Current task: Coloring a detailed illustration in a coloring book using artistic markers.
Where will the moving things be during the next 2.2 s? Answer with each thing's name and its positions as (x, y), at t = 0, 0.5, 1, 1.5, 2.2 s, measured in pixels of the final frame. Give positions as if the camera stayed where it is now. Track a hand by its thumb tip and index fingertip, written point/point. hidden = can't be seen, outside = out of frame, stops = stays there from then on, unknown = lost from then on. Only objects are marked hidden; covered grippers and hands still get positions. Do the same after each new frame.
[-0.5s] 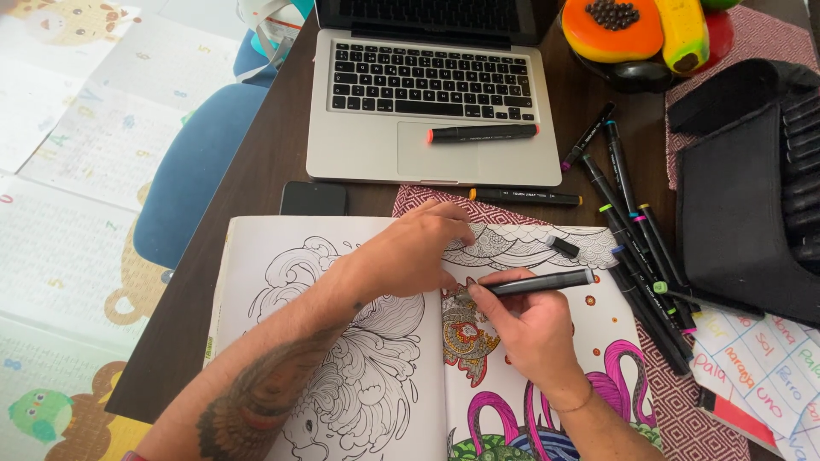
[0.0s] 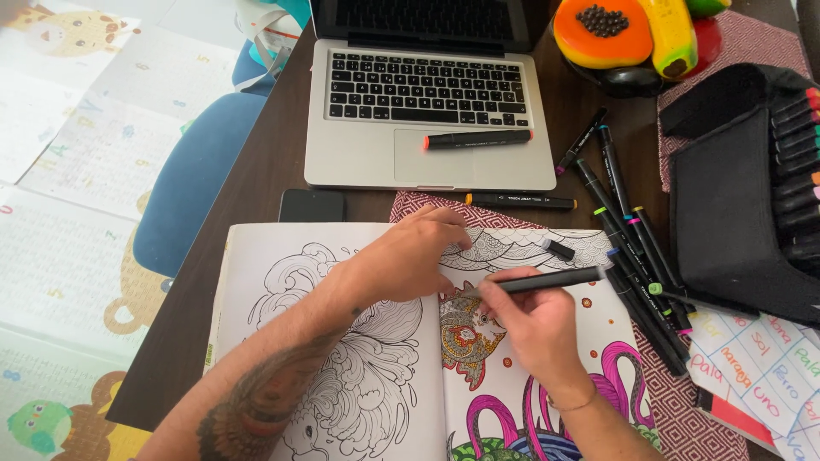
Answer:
black marker with gray end: (546, 280) (547, 289) (533, 293) stops
right hand: (486, 287)/(487, 285) (488, 299)/(488, 287) (476, 308)/(479, 302) stops

